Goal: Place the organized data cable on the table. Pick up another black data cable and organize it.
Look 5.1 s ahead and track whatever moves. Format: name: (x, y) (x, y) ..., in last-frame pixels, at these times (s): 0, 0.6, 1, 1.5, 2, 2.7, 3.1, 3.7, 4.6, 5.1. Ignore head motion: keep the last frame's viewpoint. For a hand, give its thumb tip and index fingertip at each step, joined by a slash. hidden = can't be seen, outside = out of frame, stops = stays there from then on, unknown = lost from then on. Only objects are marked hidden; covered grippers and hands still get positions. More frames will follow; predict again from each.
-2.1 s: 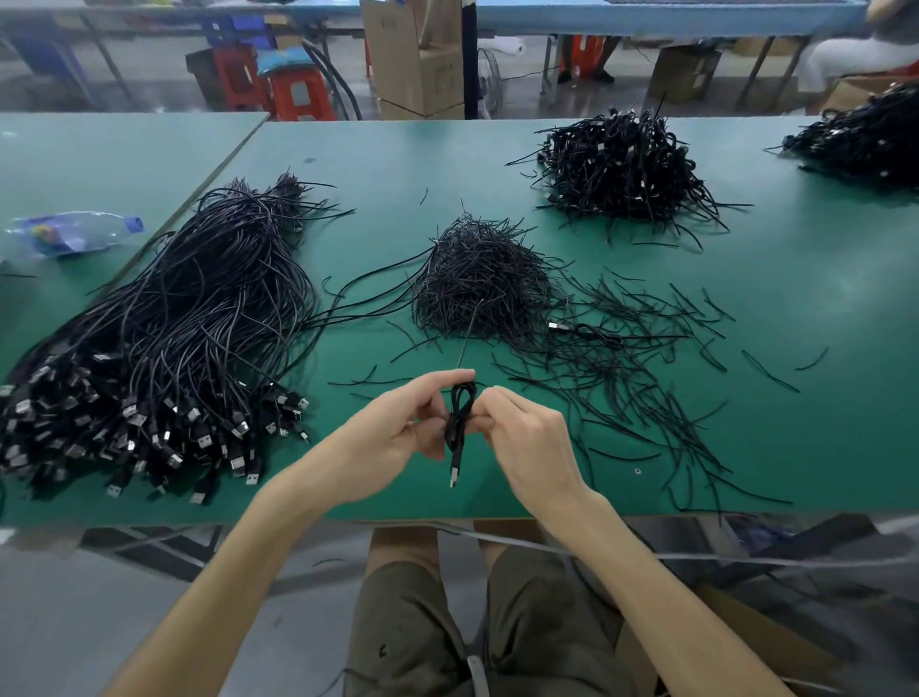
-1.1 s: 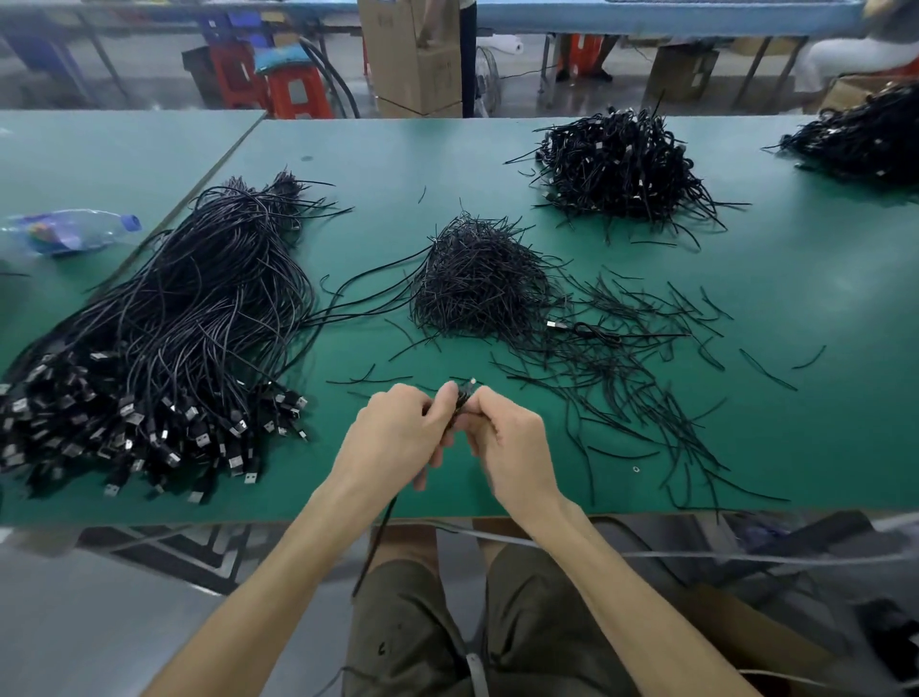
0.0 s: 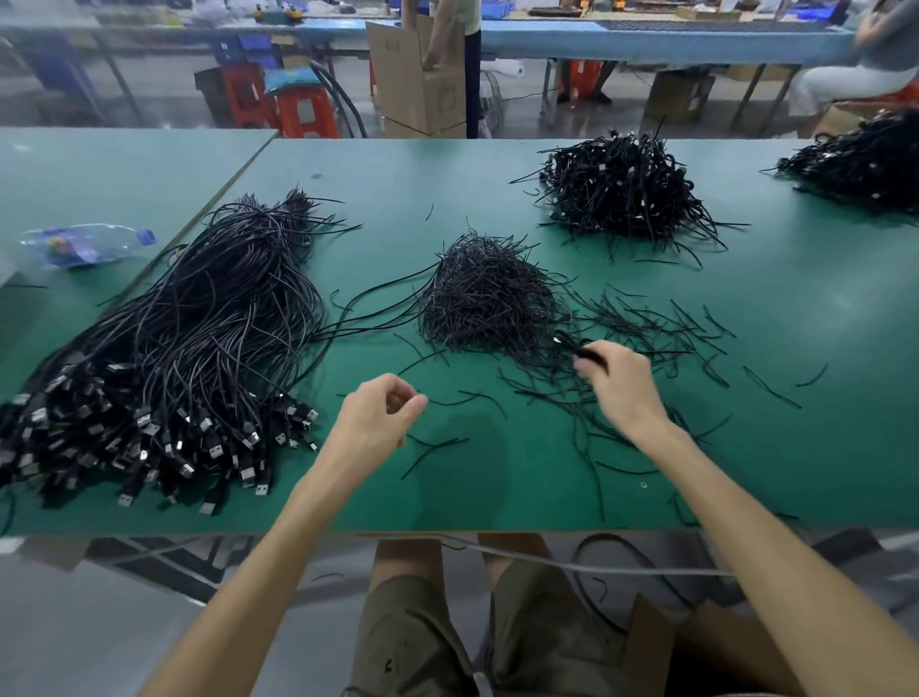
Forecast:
black USB data cable: (589, 355) (620, 340) stops
black USB data cable: hidden hidden hidden (307, 352) (429, 354) (442, 366) (413, 402) (492, 426) (477, 423) (464, 417)
left hand: (424, 395)/(413, 403) (332, 399)/(323, 387) (294, 390)/(288, 364) (319, 388)/(311, 390) (423, 388)/(433, 386) (368, 342)/(398, 330) (353, 335)/(366, 351) (483, 442)/(501, 449) (480, 431)/(493, 442) (466, 409)/(467, 450)
right hand: (579, 362)/(574, 359) (606, 360)/(639, 325) (564, 378)/(572, 350) (541, 400)/(535, 376) (449, 415)/(439, 355) (499, 411)/(494, 410) (465, 447)/(469, 469) (492, 395)/(521, 442) (482, 395)/(506, 443) (485, 418)/(515, 430)

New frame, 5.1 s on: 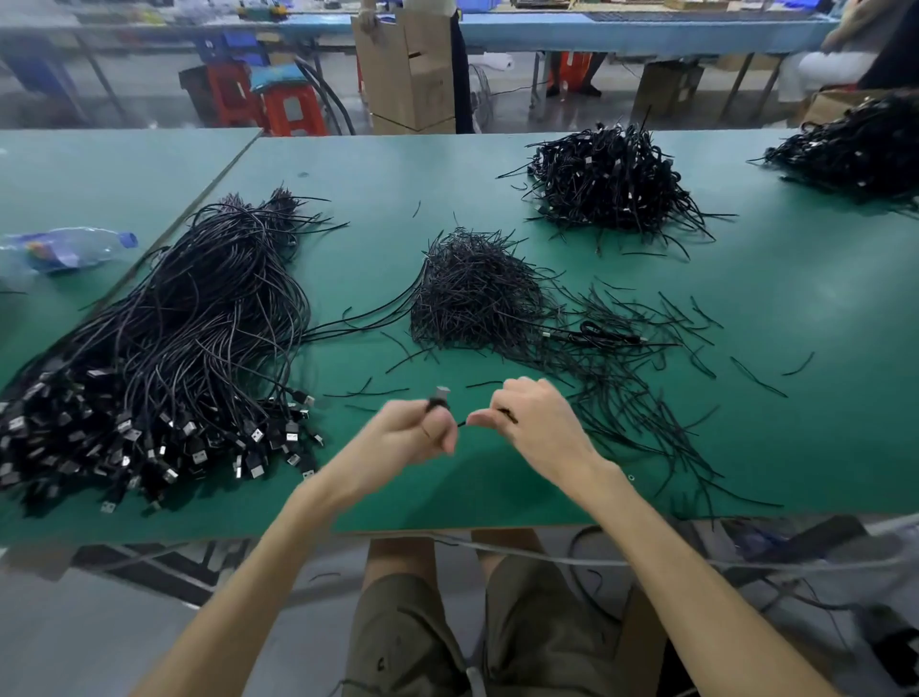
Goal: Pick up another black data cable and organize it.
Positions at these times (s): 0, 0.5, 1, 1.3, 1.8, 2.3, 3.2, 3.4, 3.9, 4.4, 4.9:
black USB data cable: (448, 414) (440, 390) (442, 402) (449, 397) (444, 397) (458, 421) (416, 396) (433, 404) (434, 409) (437, 408) (459, 414)
black twist tie: hidden hidden hidden hidden hidden (495, 381) (495, 381) (495, 381) (496, 378) (490, 379) (464, 425)
left hand: (449, 406)/(450, 447) (430, 367)/(471, 361) (416, 369)/(429, 388) (451, 394)/(470, 414) (453, 399)/(445, 405) (458, 410)/(430, 436) (407, 398)/(413, 425) (424, 407)/(432, 434) (424, 408)/(435, 437) (427, 410)/(438, 438) (446, 411)/(453, 444)
right hand: (470, 415)/(501, 426) (456, 394)/(459, 424) (423, 432)/(433, 383) (453, 422)/(444, 384) (471, 409)/(451, 388) (479, 424)/(449, 380) (531, 381)/(541, 378) (538, 376)/(540, 378) (524, 379)/(529, 385) (493, 376)/(500, 380) (451, 414)/(477, 425)

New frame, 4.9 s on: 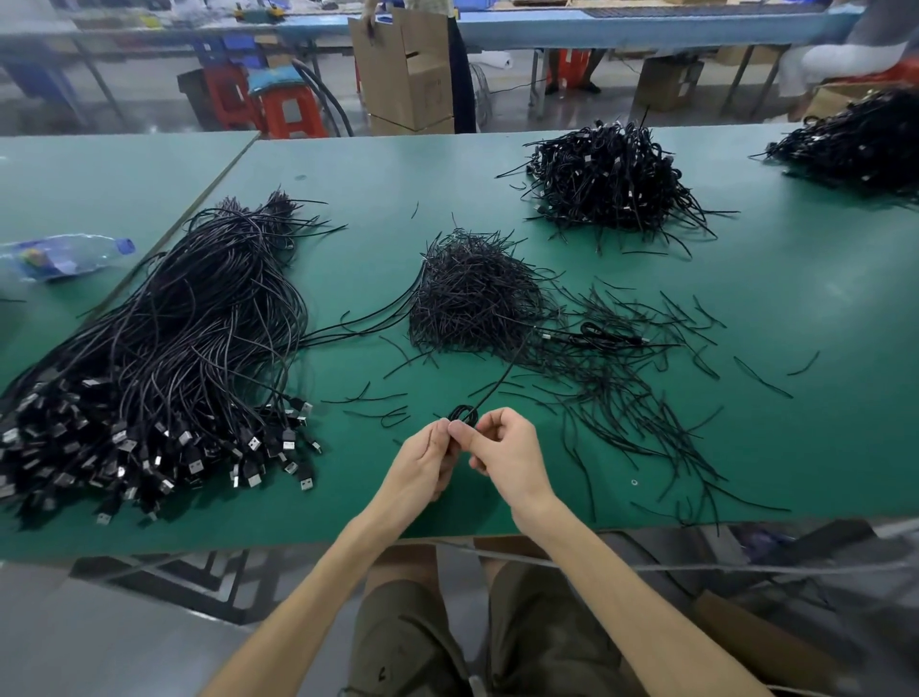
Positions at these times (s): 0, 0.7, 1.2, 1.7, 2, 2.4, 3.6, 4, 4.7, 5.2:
black USB data cable: (458, 421) (459, 425) (467, 449) (467, 440) (470, 436) (469, 428) (478, 415) (476, 422) (472, 437) (477, 398)
black twist tie: (462, 433) (461, 440) (461, 455) (465, 451) (473, 443) (477, 431) hidden hidden hidden hidden
left hand: (445, 419)/(451, 452) (446, 417)/(443, 453) (458, 432)/(443, 469) (459, 424)/(454, 469) (460, 426)/(472, 438) (446, 429)/(473, 391) (471, 419)/(491, 409) (477, 408)/(459, 419) (463, 441)/(483, 427) (482, 386)/(445, 412)
right hand: (449, 422)/(476, 433) (459, 444)/(476, 436) (456, 473)/(450, 444) (474, 451)/(473, 453) (484, 442)/(497, 455) (494, 425)/(502, 441) (485, 421)/(478, 431) (469, 446)/(461, 446) (484, 432)/(484, 438) (485, 425)/(491, 437)

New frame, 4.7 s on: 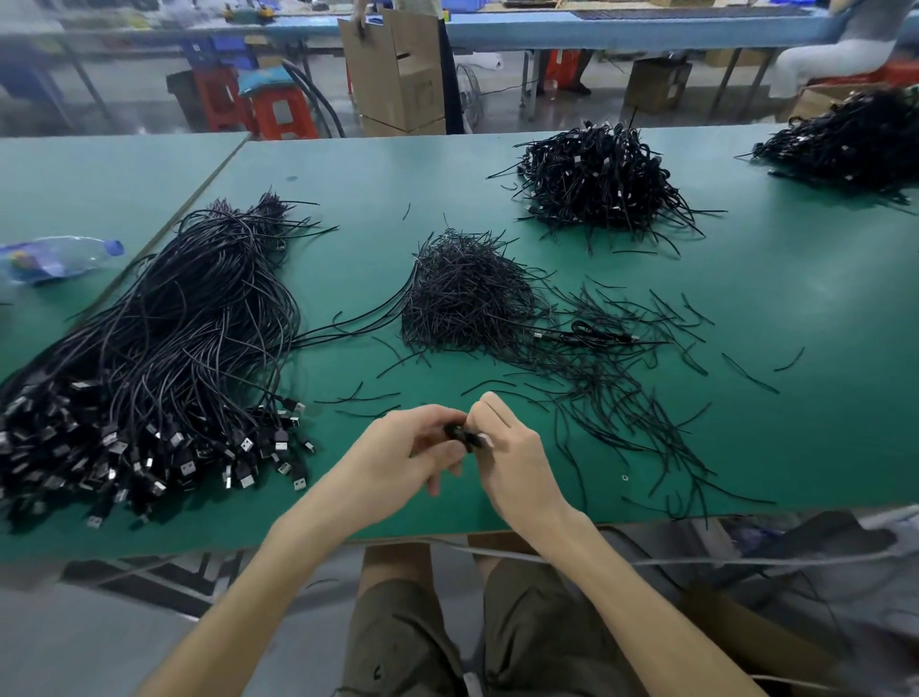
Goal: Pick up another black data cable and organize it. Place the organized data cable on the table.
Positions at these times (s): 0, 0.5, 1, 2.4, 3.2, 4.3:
black USB data cable: (464, 435) (468, 397) (468, 415) (603, 335) stops
black USB data cable: hidden hidden hidden (274, 415) (308, 378) (429, 417)
left hand: (455, 440)/(474, 425) (473, 385)/(437, 411) (464, 419)/(466, 418) (304, 421)/(302, 422) (320, 403)/(343, 413) (447, 408)/(468, 430)
right hand: (476, 430)/(475, 436) (476, 424)/(482, 435) (470, 431)/(487, 421) (553, 375)/(543, 359) (440, 439)/(427, 417) (425, 443)/(405, 437)

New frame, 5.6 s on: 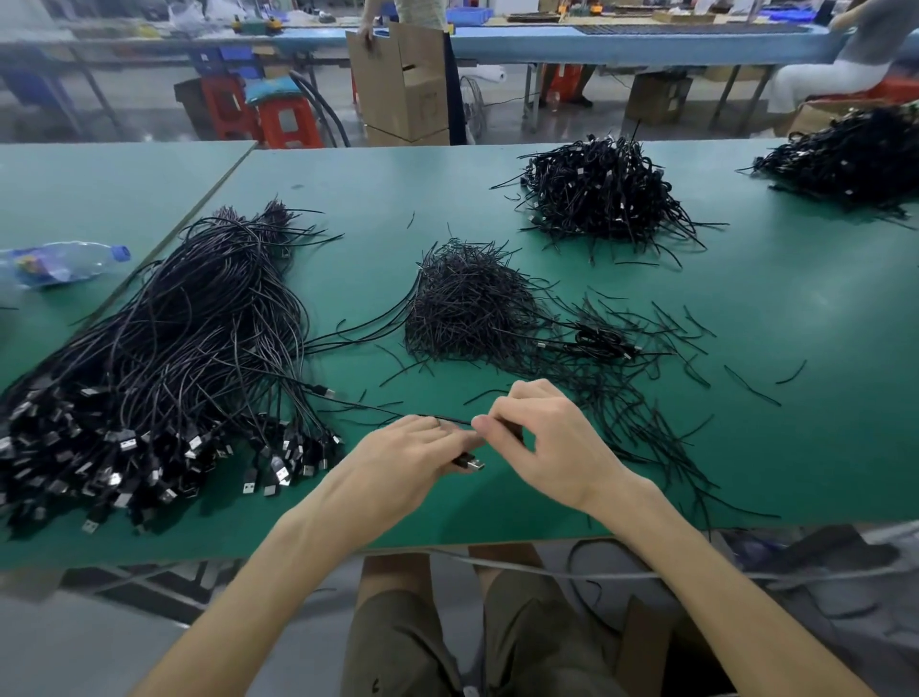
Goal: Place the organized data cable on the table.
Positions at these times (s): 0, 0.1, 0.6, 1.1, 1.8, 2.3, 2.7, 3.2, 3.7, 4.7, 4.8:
black USB data cable: (457, 425) (456, 419) (471, 417) (419, 408) (442, 414) (423, 412) (445, 419) (417, 416) (451, 430) (443, 520) (442, 516)
left hand: (450, 465)/(478, 437) (448, 459)/(476, 429) (473, 423)/(491, 426) (393, 355)/(416, 385) (441, 401)/(472, 385) (423, 407)/(433, 443) (459, 429)/(480, 428) (396, 380)/(434, 367) (433, 414)/(454, 443) (450, 516)/(433, 544) (448, 510)/(430, 538)
right hand: (480, 415)/(498, 440) (478, 414)/(497, 439) (491, 414)/(481, 449) (451, 472)/(471, 494) (450, 406)/(457, 425) (473, 407)/(504, 419) (455, 381)/(468, 424) (449, 439)/(454, 476) (431, 468)/(428, 417) (475, 531)/(443, 512) (477, 529)/(438, 495)

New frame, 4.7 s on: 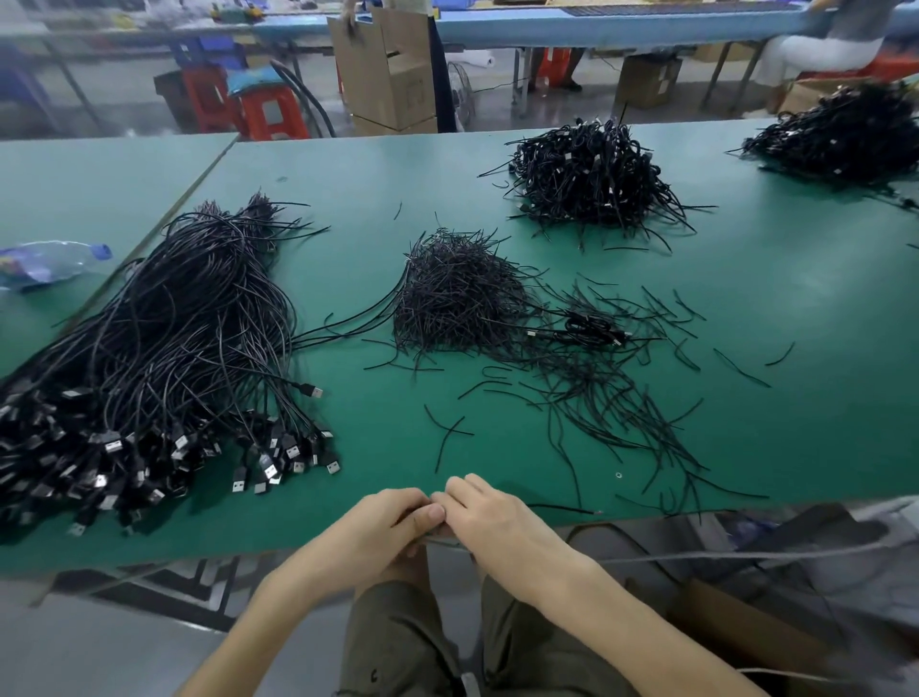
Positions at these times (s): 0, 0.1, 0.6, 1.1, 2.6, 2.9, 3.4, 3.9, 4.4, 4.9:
black USB data cable: (435, 512) (434, 508) (436, 505) (384, 432) (464, 448) (456, 442) (460, 442) (469, 443) (486, 436) (471, 416)
left hand: (442, 507)/(426, 535) (440, 501)/(423, 529) (440, 491)/(441, 524) (379, 441)/(382, 470) (455, 447)/(441, 485) (450, 434)/(440, 476) (449, 429)/(447, 485) (427, 452)/(462, 397) (479, 446)/(446, 446) (468, 414)/(477, 451)
right hand: (468, 521)/(436, 503) (470, 519)/(430, 487) (460, 496)/(434, 491) (467, 432)/(485, 417) (435, 477)/(430, 441) (447, 463)/(443, 457) (468, 454)/(466, 464) (490, 444)/(482, 454) (480, 450)/(477, 462) (474, 431)/(470, 453)

